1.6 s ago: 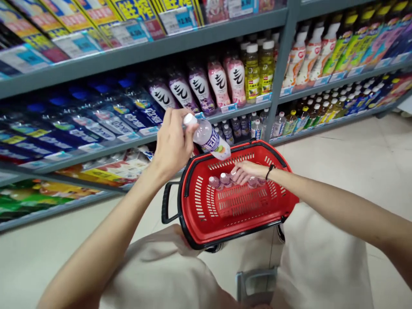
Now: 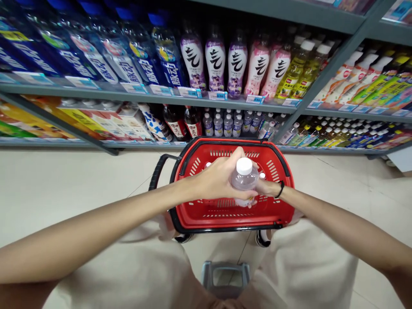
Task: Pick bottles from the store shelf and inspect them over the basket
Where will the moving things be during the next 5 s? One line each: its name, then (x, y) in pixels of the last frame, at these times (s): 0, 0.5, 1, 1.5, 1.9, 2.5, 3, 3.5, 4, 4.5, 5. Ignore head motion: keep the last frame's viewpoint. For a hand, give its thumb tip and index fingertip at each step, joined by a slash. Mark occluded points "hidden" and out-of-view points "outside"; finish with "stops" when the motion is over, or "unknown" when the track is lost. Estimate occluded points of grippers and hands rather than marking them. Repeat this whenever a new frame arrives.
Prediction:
clear bottle with blue-white label: (244, 181) (247, 190) (238, 182) (229, 161) (228, 153) (230, 145) (226, 141) (227, 143) (230, 143) (225, 146) (223, 144)
left hand: (257, 199)/(249, 169) (257, 209)/(251, 177) (245, 187)/(239, 169) (229, 140)/(224, 148) (220, 129)/(220, 141) (212, 123)/(219, 134) (210, 115)/(220, 122) (208, 114)/(220, 121) (212, 119)/(218, 128) (209, 120)/(212, 131) (206, 118)/(207, 131)

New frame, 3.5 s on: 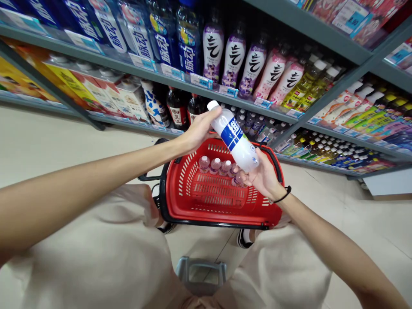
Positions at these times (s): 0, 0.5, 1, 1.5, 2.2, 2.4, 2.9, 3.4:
left hand: (223, 105)/(229, 115) (224, 111)/(226, 122) (220, 112)/(219, 123) (217, 110)/(215, 122) (220, 110)/(218, 120) unknown
right hand: (256, 148)/(237, 158) (258, 148)/(238, 162) (236, 168)/(243, 149) (240, 161)/(241, 151) (238, 169)/(248, 147) (236, 169)/(247, 147) (240, 165)/(247, 149) (247, 158)/(241, 154)

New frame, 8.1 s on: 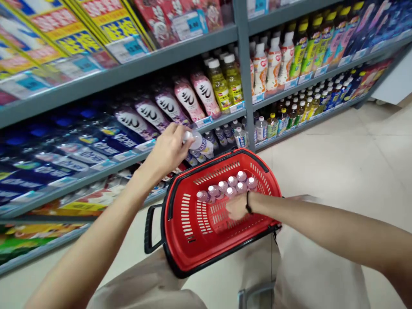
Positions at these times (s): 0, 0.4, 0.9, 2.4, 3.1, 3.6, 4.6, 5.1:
clear bottle with blue-white lime label: (200, 144) (176, 221) (190, 206) (183, 201) (189, 199) (188, 200) (180, 202) (188, 201)
left hand: (193, 140)/(191, 133) (159, 180)/(166, 176) (168, 183)/(175, 178) (159, 183)/(164, 175) (156, 182)/(161, 178) (157, 182)/(161, 177) (157, 180)/(161, 175) (164, 181)/(167, 177)

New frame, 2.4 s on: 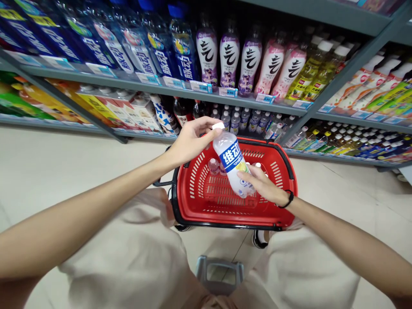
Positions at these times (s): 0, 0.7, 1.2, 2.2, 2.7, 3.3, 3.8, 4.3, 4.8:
clear bottle with blue-white lime label: (232, 160) (237, 162) (235, 162) (226, 160) (231, 163) (232, 160) (233, 166) (226, 165) (225, 165)
right hand: (235, 172)/(232, 175) (247, 160)/(233, 178) unknown

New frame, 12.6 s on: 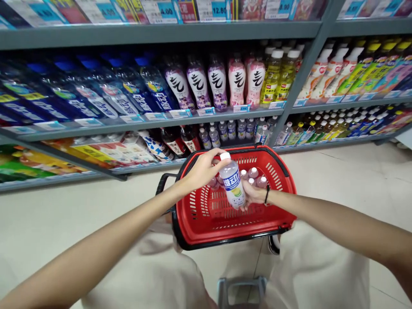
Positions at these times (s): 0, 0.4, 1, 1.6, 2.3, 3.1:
left hand: (230, 158)/(228, 155) (232, 184)/(231, 165) (231, 192)/(230, 171) stops
right hand: (237, 176)/(226, 200) (236, 173)/(223, 189) (236, 174)/(229, 187) (237, 175)/(230, 189) (236, 176)/(230, 191) (236, 177)/(230, 194)

